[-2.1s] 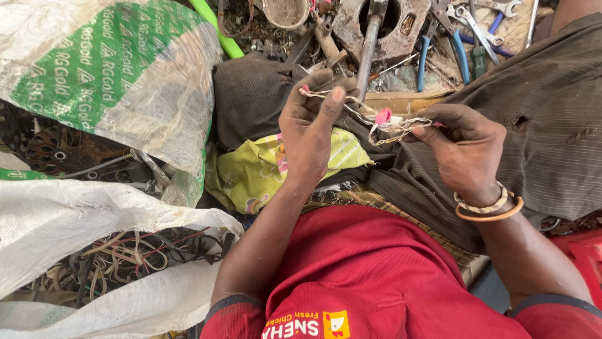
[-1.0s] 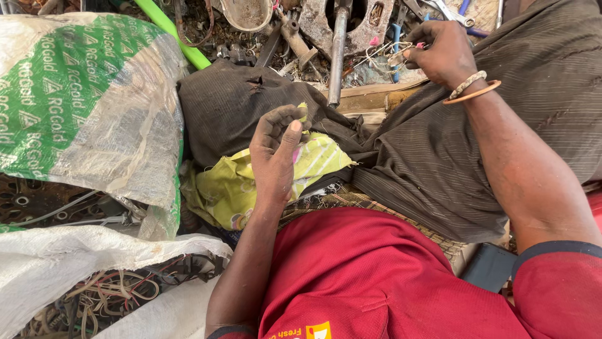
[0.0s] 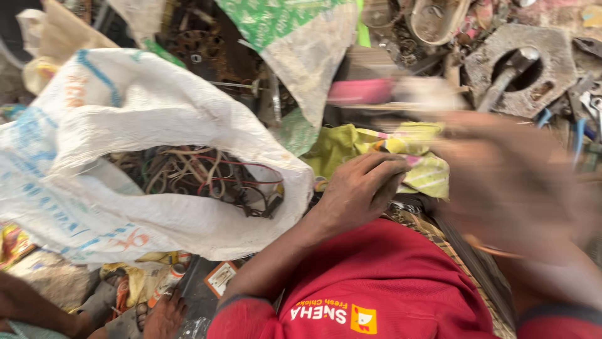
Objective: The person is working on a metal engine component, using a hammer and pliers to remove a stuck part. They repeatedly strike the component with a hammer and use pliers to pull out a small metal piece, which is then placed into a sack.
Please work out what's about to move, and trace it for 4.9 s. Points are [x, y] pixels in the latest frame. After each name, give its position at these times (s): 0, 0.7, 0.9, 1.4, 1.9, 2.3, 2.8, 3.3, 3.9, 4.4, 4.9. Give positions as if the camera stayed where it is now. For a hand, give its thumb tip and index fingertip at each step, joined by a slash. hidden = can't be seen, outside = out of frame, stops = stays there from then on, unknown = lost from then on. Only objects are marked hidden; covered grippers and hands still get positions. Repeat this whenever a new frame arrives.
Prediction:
wire bundle with pink connector: [400, 97] [258, 26] [258, 26] hidden hidden hidden hidden hidden hidden hidden hidden
rusty bent pipe with fittings: hidden hidden hidden outside outside outside [558, 29] [553, 38] [576, 57] [570, 67] [545, 47]
steel-handled hammer: [502, 83] [502, 83] [502, 83] [502, 83] [502, 83] [502, 83] [502, 83] [565, 83] [577, 68] [577, 68] [554, 70]
left hand: [400, 180]/[406, 166] [501, 208]/[510, 198] [572, 197]/[584, 183] [561, 8]/[560, 0] outside outside/[535, 9] [534, 52]/[526, 46] [524, 64]/[518, 44] [537, 67]/[556, 52] [534, 78]/[558, 61] [523, 52]/[533, 27]
right hand: [412, 149]/[428, 109] outside outside outside outside outside [494, 118]/[521, 118] [514, 122]/[507, 127] outside outside [521, 82]/[504, 98]

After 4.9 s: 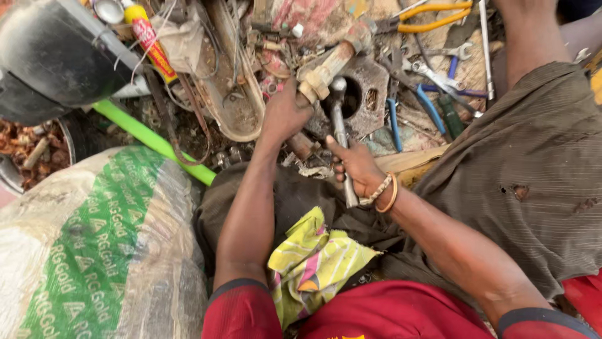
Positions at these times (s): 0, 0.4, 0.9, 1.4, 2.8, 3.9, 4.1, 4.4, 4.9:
rusty bent pipe with fittings: [315, 85] [311, 80] [327, 101] [345, 130] [335, 140] stops
steel-handled hammer: [340, 132] [390, 106] [389, 97] [407, 113] [407, 159] [390, 127] [387, 132] stops
short rusty metal cylinder: [294, 148] [294, 148] [294, 148] [294, 148] hidden [286, 33] [284, 33] [316, 40] [324, 49]
left hand: [306, 107]/[291, 79] [301, 100]/[295, 88] [325, 127]/[307, 106] [349, 154]/[348, 154] [312, 145]/[280, 125] [258, 45]/[266, 37] [266, 41]/[271, 36] [274, 46]/[281, 34] [272, 48]/[271, 47]
right hand: [330, 138]/[333, 146] [371, 135]/[378, 136] [384, 123]/[391, 125] [389, 132]/[399, 138] [384, 168]/[392, 169] [368, 155]/[377, 158] [367, 155]/[376, 157] stops

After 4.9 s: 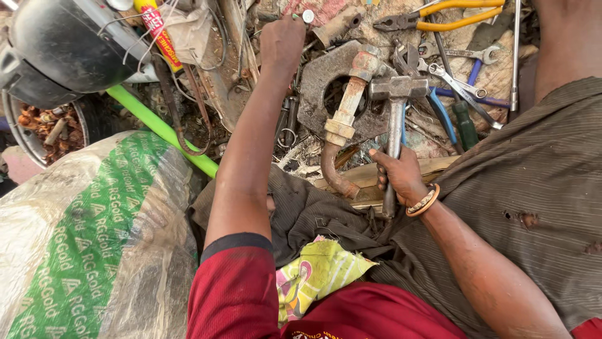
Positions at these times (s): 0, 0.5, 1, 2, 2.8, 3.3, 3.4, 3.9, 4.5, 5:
steel-handled hammer: [395, 132] [392, 152] stops
yellow-handled pliers: [437, 16] [437, 16] [437, 16] [409, 34] [403, 202] [409, 247] [409, 247] [411, 240] [408, 241] [401, 242]
small metal fitting: hidden [322, 88] [404, 197] [306, 162] [343, 241] [351, 260] [354, 262] [362, 276] [371, 276] [362, 240]
left hand: [291, 35]/[289, 33] [324, 94]/[321, 86] [402, 209]/[401, 184] [302, 167]/[298, 151] [333, 258]/[328, 233] [349, 269]/[337, 261] [352, 270]/[344, 265] [359, 281]/[359, 273] [364, 291]/[368, 263] [369, 257]/[360, 225]
right hand: [372, 153]/[380, 156] [386, 143]/[399, 130] [406, 203]/[413, 192] [446, 42]/[447, 16] [426, 241]/[398, 201] [425, 290]/[402, 239] [422, 289]/[400, 239] [436, 285]/[403, 236] [424, 286]/[397, 238] [418, 289]/[388, 237]

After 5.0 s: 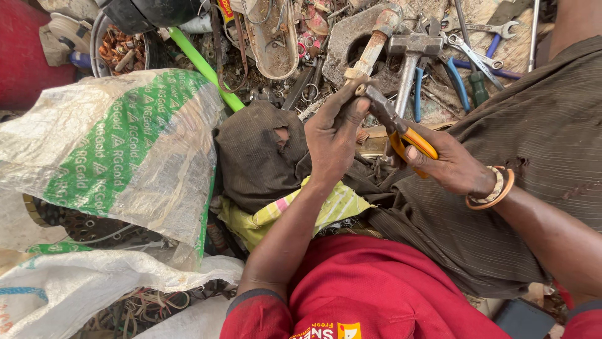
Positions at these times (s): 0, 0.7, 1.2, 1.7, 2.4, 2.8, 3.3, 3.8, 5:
rusty bent pipe with fittings: [359, 72] [359, 72] [359, 72] [359, 72] [359, 72] [359, 72] [359, 72] [367, 74] [334, 55]
yellow-handled pliers: [400, 129] [405, 125] [410, 125] [412, 124] [409, 127] [401, 129] [415, 108] [469, 72] [459, 67]
small metal fitting: [361, 90] [352, 79] [370, 92] [373, 98] [366, 101] [361, 101] [345, 58] hidden hidden
left hand: [365, 104]/[361, 79] [353, 94]/[349, 81] [366, 108]/[363, 89] [373, 116]/[366, 104] [366, 115]/[382, 120] [368, 110]/[361, 102] [337, 60]/[340, 58] [363, 99]/[347, 98] [384, 56]/[391, 50]
right hand: [407, 152]/[389, 124] [411, 152]/[399, 115] [407, 146]/[405, 101] [406, 146]/[408, 98] [409, 150]/[406, 106] [405, 149]/[396, 116] [418, 115]/[412, 121] [466, 84]/[477, 65] [430, 82]/[457, 68]

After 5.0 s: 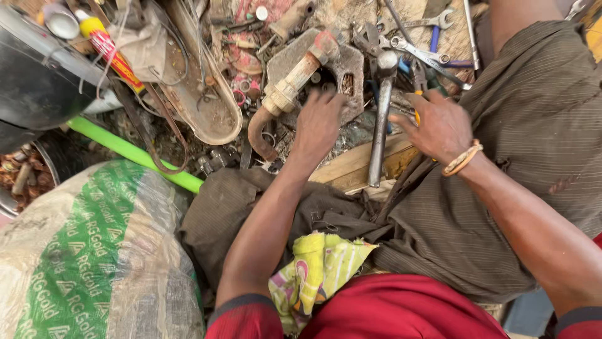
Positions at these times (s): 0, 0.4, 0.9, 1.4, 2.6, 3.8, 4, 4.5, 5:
steel-handled hammer: [382, 113] [398, 102] [407, 123] [414, 128] [409, 120] [411, 119] [402, 116] [425, 112] [439, 108]
yellow-handled pliers: [418, 94] [432, 96] stops
small metal fitting: hidden [353, 101] hidden hidden [343, 123] [355, 121] stops
yellow-green patterned cloth: [318, 268] [318, 268] [318, 268] [318, 276] [268, 232] stops
left hand: [341, 106]/[345, 96] [352, 104]/[350, 95] [278, 206]/[262, 197] [300, 305]/[286, 299] [347, 120]/[350, 105] [353, 125]/[352, 120] stops
right hand: [394, 120]/[415, 95] [384, 108]/[390, 102] [390, 109]/[396, 115] [394, 109]/[400, 116] [394, 115]/[397, 118] [401, 130]/[413, 111] [403, 127]/[418, 110] [422, 124]/[430, 109] [426, 118]/[434, 107]

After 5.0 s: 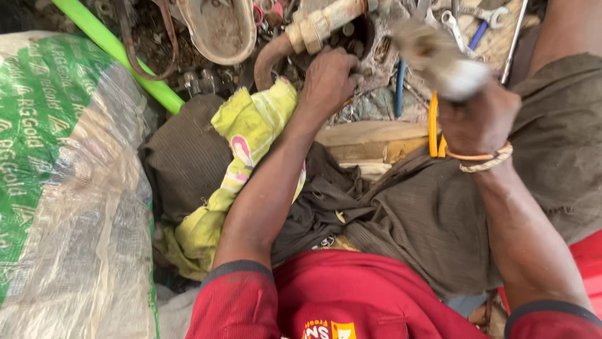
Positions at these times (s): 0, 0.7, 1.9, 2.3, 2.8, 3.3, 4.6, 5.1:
steel-handled hammer: [459, 83] [416, 87] [416, 97] [422, 106] [421, 105] [426, 83] stops
small metal fitting: [362, 70] [361, 71] [389, 75] [399, 83] [386, 64] [379, 38] [414, 73] [425, 76]
left hand: [359, 81]/[356, 73] [356, 82]/[356, 77] [383, 81]/[384, 73] [393, 85]/[396, 79] [381, 67]/[385, 65] [376, 41]/[373, 37] [409, 81]/[413, 64] [426, 82]/[431, 65]
right hand: [440, 91]/[452, 82] [421, 100]/[430, 87] [394, 91]/[410, 70] [416, 78]/[411, 72] [425, 88]/[418, 76] [401, 87]/[399, 75] [426, 93]/[429, 77] [425, 88]/[431, 79]

